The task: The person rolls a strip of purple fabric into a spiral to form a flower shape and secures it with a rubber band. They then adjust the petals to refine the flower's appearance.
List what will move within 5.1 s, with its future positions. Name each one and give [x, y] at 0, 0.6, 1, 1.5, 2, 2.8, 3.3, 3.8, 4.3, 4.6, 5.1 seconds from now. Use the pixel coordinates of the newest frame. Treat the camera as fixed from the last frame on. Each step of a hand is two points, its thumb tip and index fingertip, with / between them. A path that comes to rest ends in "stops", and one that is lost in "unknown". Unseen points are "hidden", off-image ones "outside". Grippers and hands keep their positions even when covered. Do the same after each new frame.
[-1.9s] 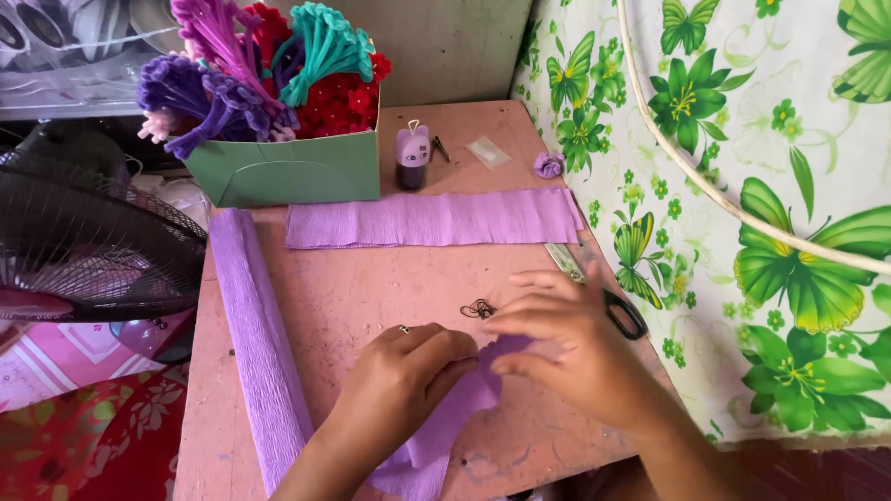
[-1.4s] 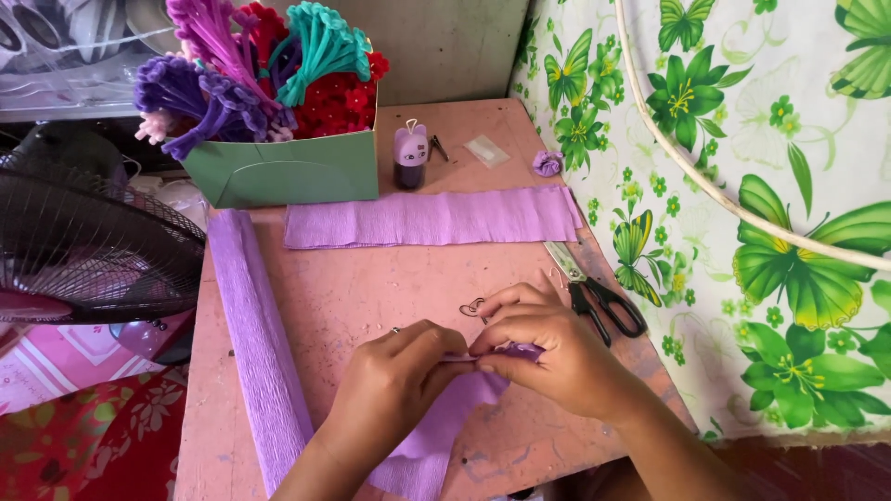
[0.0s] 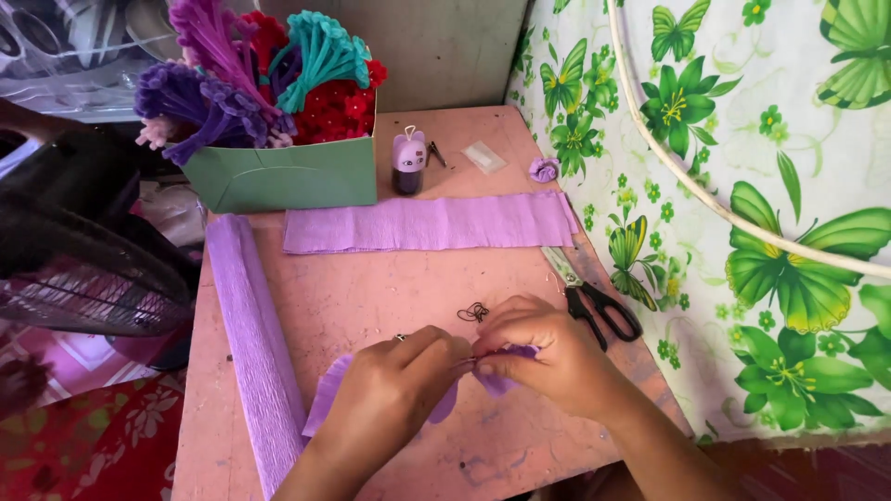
purple crepe paper strip with twisted edge: [445, 401] [445, 424] [446, 425] [506, 403] [495, 397] [444, 435] [486, 371] [489, 378] [457, 371] [455, 414] [449, 423]
left hand: [463, 365]/[464, 361] [465, 353]/[458, 366] [461, 358]/[461, 358] [480, 386]/[491, 372] [471, 377]/[485, 372] [470, 359]/[470, 358] [458, 356]/[472, 349] [467, 354]/[469, 344] [464, 361]/[462, 351] [478, 369]/[461, 366] [466, 360]/[465, 356]
right hand: [476, 368]/[472, 357] [465, 345]/[486, 352] [464, 349]/[478, 350] [490, 374]/[486, 376] [493, 377]/[482, 368] [477, 348]/[486, 350] [478, 357]/[477, 351] [491, 372]/[483, 331] [478, 363]/[473, 361] [475, 356]/[484, 350] [466, 365]/[484, 360]

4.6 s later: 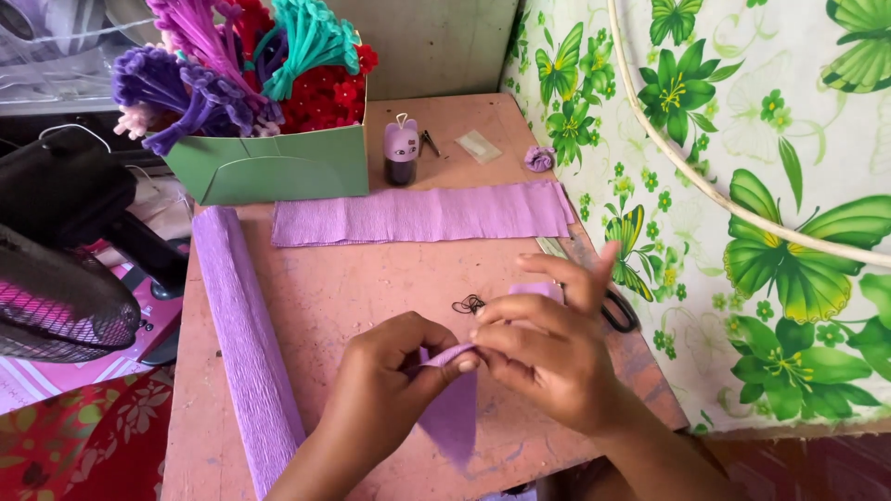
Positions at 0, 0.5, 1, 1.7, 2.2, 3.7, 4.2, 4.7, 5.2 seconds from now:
purple crepe paper strip with twisted edge: [451, 411] [445, 420] [475, 415] [464, 385] [439, 424] [443, 424] [435, 424] [500, 412] [458, 387]
left hand: [474, 364]/[456, 361] [462, 354]/[461, 351] [473, 381]/[486, 375] [479, 363]/[458, 342] [459, 351]/[460, 348] [468, 357]/[461, 360] [460, 353]/[460, 350] [472, 375]/[476, 380] [469, 360]/[455, 349]
right hand: [471, 351]/[480, 345] [462, 361]/[480, 355] [480, 380]/[477, 375] [484, 349]/[483, 351] [473, 349]/[468, 346] [471, 350]/[480, 341] [466, 347]/[475, 348] [492, 381]/[492, 382] [480, 361]/[477, 357]

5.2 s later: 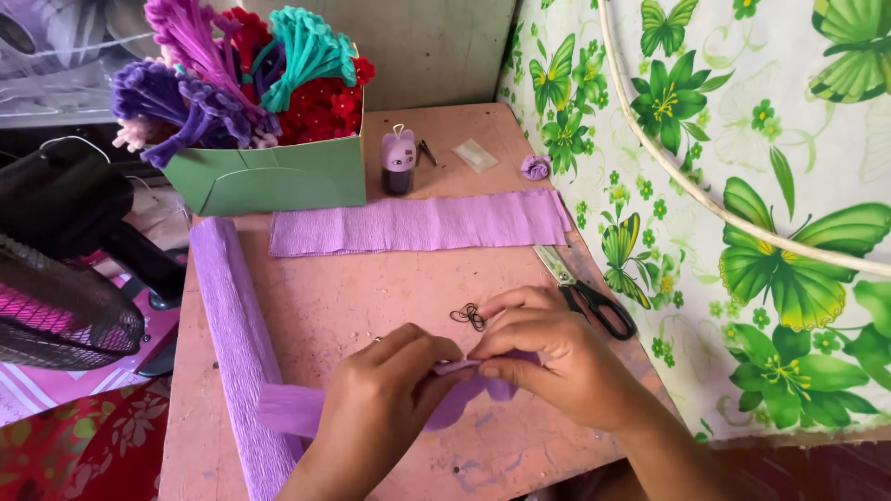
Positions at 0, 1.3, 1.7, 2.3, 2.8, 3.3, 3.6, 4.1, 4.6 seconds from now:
purple crepe paper strip with twisted edge: [457, 397] [487, 400] [450, 391] [436, 426] [490, 418] [467, 385] [446, 408] [444, 417] [482, 390]
left hand: [467, 369]/[453, 358] [459, 362]/[459, 365] [462, 365]/[447, 353] [454, 363]/[456, 362] [466, 379]/[463, 379] [456, 358]/[453, 346] [458, 354]/[452, 350] [454, 356]/[454, 356] [446, 366]/[464, 353]
right hand: [478, 371]/[475, 366] [483, 373]/[463, 354] [471, 366]/[467, 364] [461, 359]/[466, 355] [477, 381]/[482, 385] [469, 363]/[466, 356] [461, 348]/[470, 348] [461, 346]/[468, 355] [471, 371]/[461, 348]

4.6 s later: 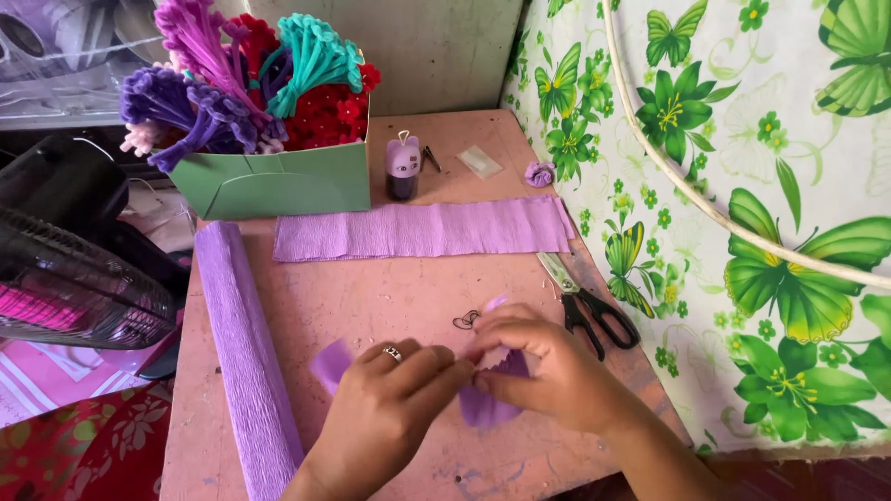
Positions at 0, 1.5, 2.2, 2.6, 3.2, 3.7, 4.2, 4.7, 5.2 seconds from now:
purple crepe paper strip with twisted edge: [487, 401] [494, 405] [441, 418] [448, 394] [484, 404] [452, 422] [449, 419] [508, 419] [488, 398]
left hand: [452, 376]/[470, 363] [458, 364]/[456, 373] [458, 361]/[459, 362] [449, 365]/[454, 365] [446, 370]/[458, 368] [466, 378]/[461, 383] [457, 367]/[454, 367] [471, 390]/[471, 381] [457, 375]/[453, 368]
right hand: [476, 381]/[466, 357] [478, 378]/[461, 354] [464, 370]/[471, 361] [458, 368]/[471, 363] [481, 378]/[467, 358] [465, 366]/[471, 367] [459, 364]/[471, 364] [485, 386]/[474, 376] [475, 376]/[462, 365]

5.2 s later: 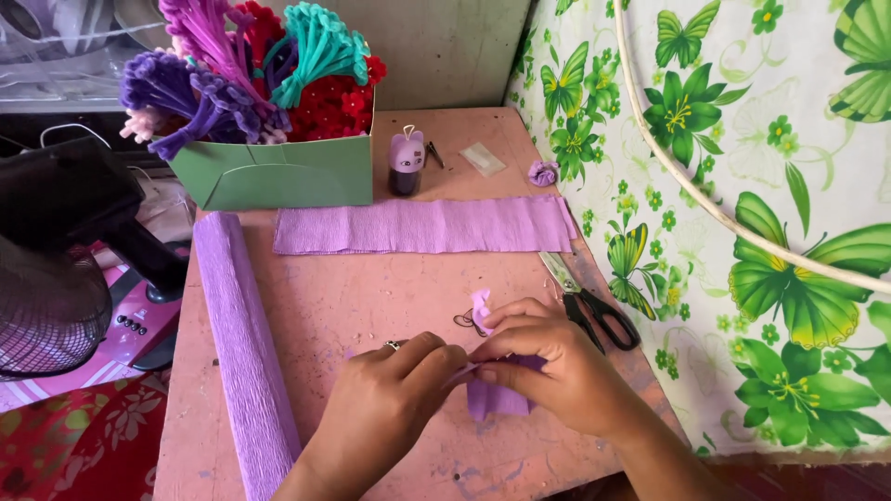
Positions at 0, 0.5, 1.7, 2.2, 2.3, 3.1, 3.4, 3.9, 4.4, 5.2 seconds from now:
purple crepe paper strip with twisted edge: [491, 395] [443, 420] [490, 407] [448, 419] [444, 420] [496, 409] [495, 392] [449, 417] [498, 426] [457, 416]
left hand: [460, 371]/[457, 364] [470, 374]/[461, 375] [462, 373]/[473, 358] [464, 359]/[462, 362] [452, 353]/[455, 358] [470, 376]/[468, 377] [470, 370]/[460, 354] [459, 360]/[458, 362] [471, 391]/[469, 386] [472, 368]/[459, 371]
right hand: [479, 373]/[466, 361] [471, 370]/[473, 359] [475, 384]/[471, 367] [469, 360]/[476, 354] [469, 361]/[470, 354] [489, 376]/[473, 374] [474, 380]/[471, 366] [469, 363]/[471, 353] [478, 390]/[477, 384] [473, 356]/[478, 358]

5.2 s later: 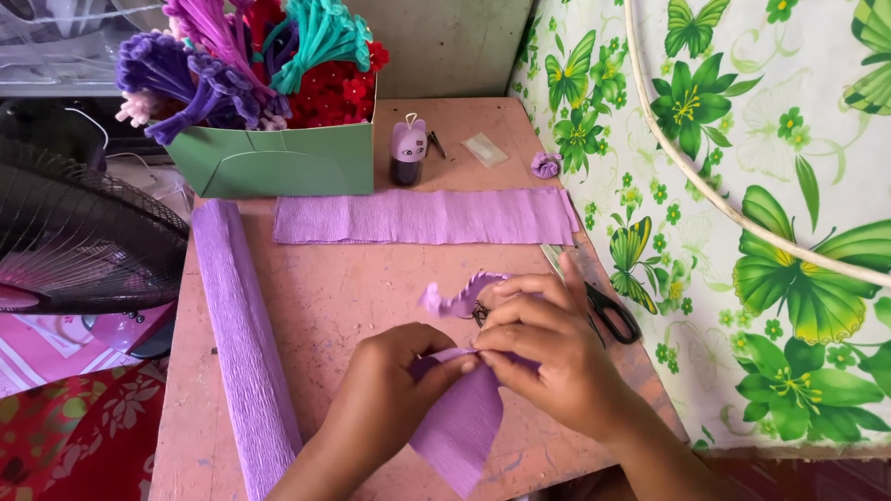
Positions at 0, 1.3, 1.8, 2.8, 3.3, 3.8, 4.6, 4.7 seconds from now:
purple crepe paper strip with twisted edge: [459, 411] [479, 398] [451, 405] [489, 394] [447, 390] [472, 398] [474, 388] [468, 379]
left hand: [475, 363]/[461, 365] [467, 369]/[450, 366] [462, 356]/[463, 363] [466, 355]/[465, 360] [462, 351]/[464, 359] [458, 354]/[454, 356] [470, 366]/[456, 359] [476, 367]/[459, 362]
right hand: [476, 351]/[482, 353] [477, 378]/[471, 365] [472, 361]/[477, 354] [478, 376]/[468, 359] [473, 353]/[481, 353] [470, 361]/[475, 354] [471, 362]/[473, 351] [476, 356]/[476, 347]

